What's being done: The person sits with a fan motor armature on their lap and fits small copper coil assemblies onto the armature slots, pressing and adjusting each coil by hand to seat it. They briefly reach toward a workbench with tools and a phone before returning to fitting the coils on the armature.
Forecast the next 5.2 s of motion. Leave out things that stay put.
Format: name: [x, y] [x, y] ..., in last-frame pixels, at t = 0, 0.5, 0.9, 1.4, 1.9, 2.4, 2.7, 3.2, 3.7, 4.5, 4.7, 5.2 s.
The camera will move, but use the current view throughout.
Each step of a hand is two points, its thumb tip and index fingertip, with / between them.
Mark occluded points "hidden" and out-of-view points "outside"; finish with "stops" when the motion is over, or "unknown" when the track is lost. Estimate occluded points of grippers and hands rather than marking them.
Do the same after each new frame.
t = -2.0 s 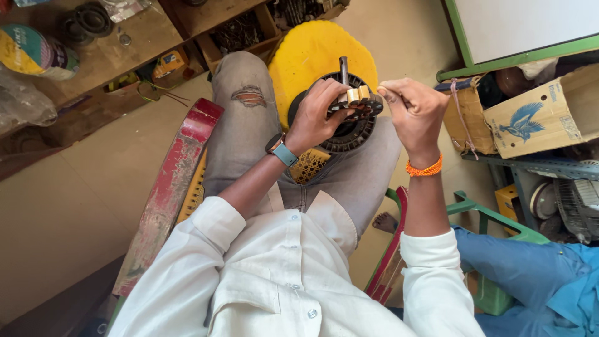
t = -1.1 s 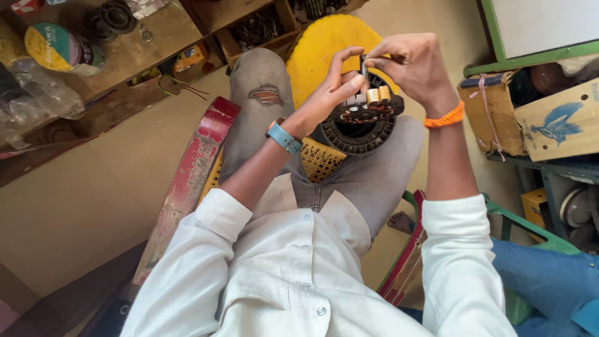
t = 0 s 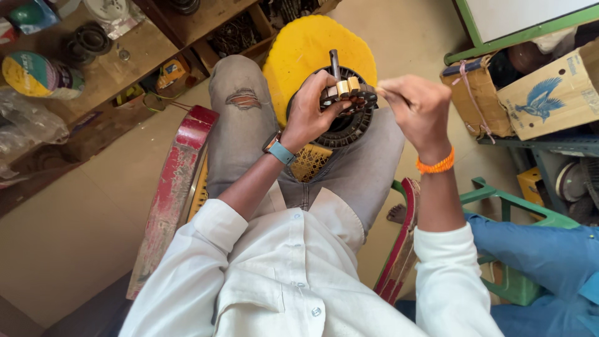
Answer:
left hand: [349, 105]/[336, 87] [350, 105]/[337, 89] [333, 72]/[328, 50] [330, 69]/[342, 64] [343, 83]/[343, 66] [347, 96]/[339, 57] [349, 95]/[339, 55] [322, 77]/[337, 76] [332, 103]/[326, 67] [344, 109]/[331, 63] [344, 105]/[336, 74] [343, 105]/[334, 89]
right hand: [384, 89]/[386, 87] [361, 68]/[365, 63] [342, 67]/[341, 63] [344, 64]/[346, 58] [355, 111]/[359, 107] [366, 111]/[367, 111] [364, 113]/[366, 111] [365, 111]/[364, 114] [363, 111]/[354, 120] [342, 150]/[340, 148] [376, 135]/[373, 132] [374, 68]/[375, 65]

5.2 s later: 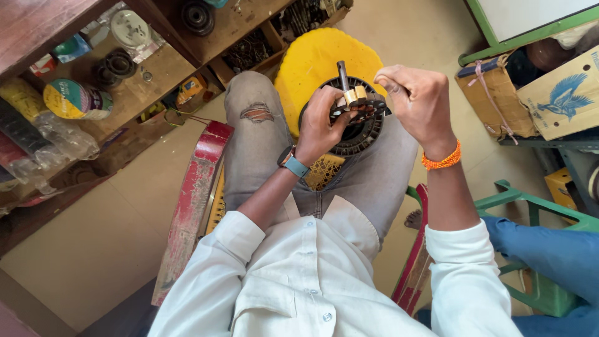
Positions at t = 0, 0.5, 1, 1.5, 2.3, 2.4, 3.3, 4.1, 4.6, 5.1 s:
left hand: [354, 113]/[344, 99] [358, 114]/[338, 72] [336, 85]/[342, 67] [362, 118]/[355, 79] [354, 110]/[342, 96] [354, 111]/[343, 96] [330, 78]/[332, 65] [327, 72]/[350, 82] [351, 99]/[352, 90] [365, 103]/[356, 83]
right hand: [383, 77]/[383, 74] [341, 68]/[337, 67] [351, 86]/[353, 82] [368, 148]/[366, 145] [378, 71]/[381, 68] [374, 70]/[379, 68] [333, 64]/[337, 58] [352, 85]/[353, 81] [371, 126]/[373, 127] [407, 117]/[406, 115]

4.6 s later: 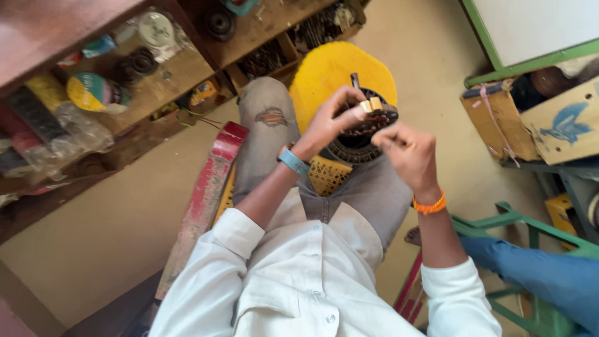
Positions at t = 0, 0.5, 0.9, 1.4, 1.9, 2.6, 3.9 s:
fan motor armature with shaft and copper windings: [370, 113] [371, 107] [363, 112] [362, 113] [364, 114] [356, 120] [367, 114]
left hand: [362, 110]/[364, 102] [376, 115]/[368, 96] [366, 119]/[356, 100] [364, 124]/[354, 110] [365, 124]/[354, 111] [342, 92]/[348, 81] [368, 127]/[365, 105]
right hand: [380, 138]/[382, 138] [415, 131]/[414, 129] [415, 105]/[411, 105] [386, 88]/[387, 89] [362, 71]/[366, 69] [360, 96]/[364, 95] [388, 87]/[389, 85]

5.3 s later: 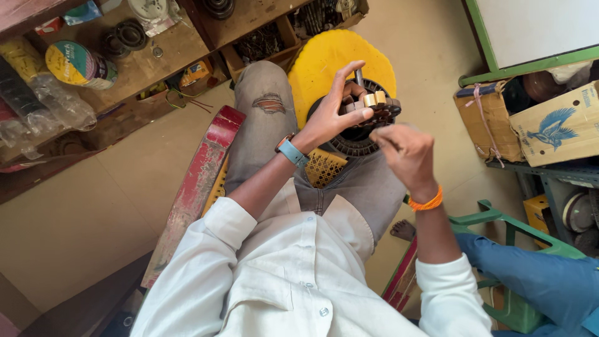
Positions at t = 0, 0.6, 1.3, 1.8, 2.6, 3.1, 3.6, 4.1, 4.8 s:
fan motor armature with shaft and copper windings: [371, 107] [366, 104] [368, 110] [364, 110] [363, 108] [363, 107] [364, 104] [367, 109] [359, 114]
left hand: [370, 115]/[360, 62] [366, 117]/[367, 95] [347, 84]/[345, 86] [354, 85]/[361, 84] [354, 94]/[360, 89] [365, 118]/[361, 95] [365, 115]/[362, 92] [358, 102]/[352, 78] [361, 93]/[364, 92]
right hand: [376, 136]/[377, 133] [404, 94]/[409, 92] [359, 66]/[358, 62] [380, 107]/[382, 103] [379, 115]/[381, 117] [385, 150]/[384, 149] [396, 82]/[396, 82] [362, 78]/[364, 76] [376, 109]/[374, 103]

